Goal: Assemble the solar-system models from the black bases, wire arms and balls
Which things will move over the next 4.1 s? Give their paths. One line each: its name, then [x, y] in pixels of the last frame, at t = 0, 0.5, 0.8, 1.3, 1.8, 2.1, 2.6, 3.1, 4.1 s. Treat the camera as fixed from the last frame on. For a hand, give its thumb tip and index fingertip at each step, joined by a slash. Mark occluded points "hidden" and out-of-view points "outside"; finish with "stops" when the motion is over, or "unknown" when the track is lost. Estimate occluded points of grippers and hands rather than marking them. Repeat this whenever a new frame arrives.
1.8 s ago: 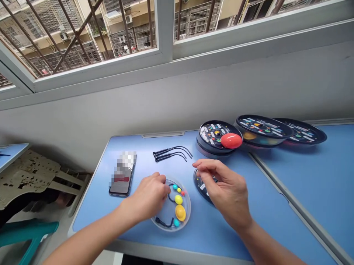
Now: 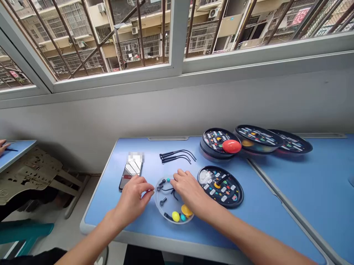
short curved black wire: [167, 189] [167, 189] [167, 189] [175, 181] [184, 172] [183, 170] [186, 173] [191, 183] [195, 188]
short black connector peg: [160, 187] [162, 181] [161, 181] [160, 180] [158, 178] [169, 176] [169, 174] [171, 181] [179, 186]
left hand: [150, 189]/[155, 194] [158, 183]/[163, 187] [160, 179]/[162, 186] [165, 179]/[163, 184] [164, 178]/[163, 172] [174, 177]/[173, 175] [175, 174]/[172, 172] [177, 180]/[176, 179] [180, 186]/[186, 186]
right hand: [175, 185]/[175, 190] [176, 186]/[178, 191] [180, 186]/[180, 191] [171, 194]/[172, 203] [185, 174]/[184, 174] [181, 169]/[180, 174] [184, 172]/[186, 177] [189, 180]/[190, 185] [187, 183]/[193, 185]

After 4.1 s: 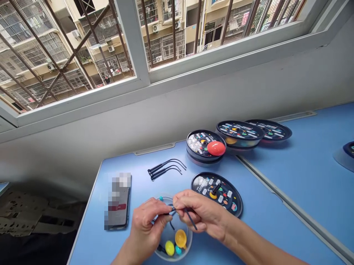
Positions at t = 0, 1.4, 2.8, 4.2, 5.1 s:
long black wire arm: [166, 171] [166, 171] [165, 170] [173, 184] [177, 193]
short curved black wire: [187, 212] [170, 181] [164, 178] stops
short black connector peg: [171, 210] [161, 184] [156, 184] stops
left hand: [170, 214]/[175, 214] [162, 189]/[163, 184] [149, 180]/[154, 181] [154, 199]/[160, 196] [154, 204]/[158, 220]
right hand: [176, 209]/[182, 212] [170, 184]/[171, 185] [184, 175]/[184, 177] [176, 178]/[179, 191] [184, 187]/[189, 203]

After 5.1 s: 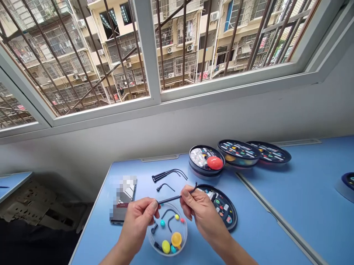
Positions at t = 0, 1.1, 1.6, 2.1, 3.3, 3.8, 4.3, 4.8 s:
long black wire arm: [177, 197] outside outside outside outside outside [181, 248] [172, 215]
left hand: [157, 200]/[159, 214] [167, 263]/outside [171, 262]/outside [170, 263]/outside [173, 261]/outside outside [161, 230]/outside [163, 220]/[161, 231]
right hand: [182, 188]/[186, 203] [189, 248]/outside [185, 251]/outside [181, 245]/outside [184, 243]/outside [184, 245]/outside [186, 231]/[190, 255] [188, 218]/[182, 225]

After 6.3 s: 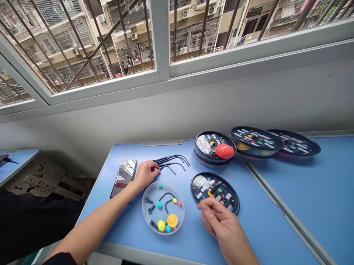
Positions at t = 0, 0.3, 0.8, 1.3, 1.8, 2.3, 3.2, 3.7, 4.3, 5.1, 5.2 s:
short curved black wire: [166, 194] [166, 194] [166, 194] [166, 194] [166, 194] [170, 189] [179, 179] [176, 187] [178, 190] [175, 192] [175, 192]
short black connector peg: [149, 200] [149, 200] hidden hidden hidden [151, 201] [163, 183] [164, 189] stops
left hand: [159, 170]/[160, 170] [154, 172]/[156, 173] [159, 198]/[157, 207] [162, 196]/[164, 200] [155, 205]/[160, 205] [145, 198]/[147, 205] [164, 187]/[163, 186] [164, 192]/[167, 192] [166, 193]/[169, 194] stops
right hand: [202, 202]/[198, 212] [202, 204]/[201, 214] [200, 204]/[198, 214] [197, 201]/[196, 210] [177, 197]/[173, 203] [165, 195]/[167, 200] [180, 181]/[182, 180] [175, 188]/[181, 191] [174, 190]/[175, 194] [177, 193]/[174, 199] [176, 192]/[174, 199]

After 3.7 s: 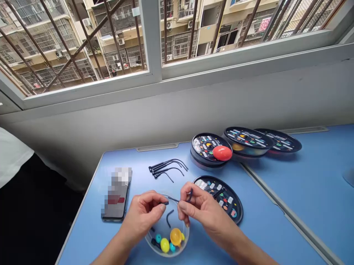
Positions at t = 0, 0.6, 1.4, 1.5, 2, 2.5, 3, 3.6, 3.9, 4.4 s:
short curved black wire: [181, 201] [183, 203] [179, 207] [179, 206] [180, 210] [166, 183] [167, 177] stops
short black connector peg: [165, 203] [167, 205] [166, 207] [166, 207] [168, 211] [155, 183] [157, 180] stops
left hand: [165, 206]/[168, 206] [168, 208]/[171, 208] [169, 210]/[170, 204] [169, 211]/[170, 206] [170, 213]/[172, 213] [154, 184]/[155, 182] [156, 182]/[158, 181] [158, 183]/[157, 182] [157, 179]/[155, 181] [146, 224]/[145, 235]
right hand: [179, 202]/[185, 204] [177, 204]/[178, 207] [180, 207]/[177, 213] [180, 206]/[177, 214] [177, 210]/[177, 222] [193, 186]/[188, 179] [198, 187]/[193, 187] [199, 187]/[193, 189] [199, 187]/[193, 188] [181, 208]/[175, 212]

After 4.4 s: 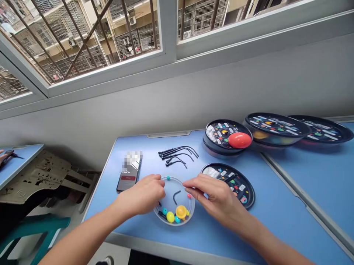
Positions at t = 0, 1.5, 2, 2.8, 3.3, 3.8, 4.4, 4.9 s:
short curved black wire: [174, 196] [180, 174] [183, 178] [182, 181] [181, 187] [182, 181] [168, 167] [177, 164]
short black connector peg: [160, 203] [171, 179] [171, 181] [172, 183] [172, 187] [169, 183] [157, 167] [169, 167]
left hand: [154, 198]/[153, 206] [172, 182]/[174, 180] [173, 184]/[175, 182] [172, 187]/[175, 184] [175, 189]/[177, 190] [173, 188]/[171, 183] [160, 169]/[160, 167] [169, 168]/[171, 167]
right hand: [188, 187]/[181, 190] [180, 173]/[184, 175] [183, 179]/[179, 180] [183, 182]/[177, 184] [181, 185]/[180, 197] [181, 182]/[178, 183] [198, 167]/[195, 168] [201, 170]/[197, 171]

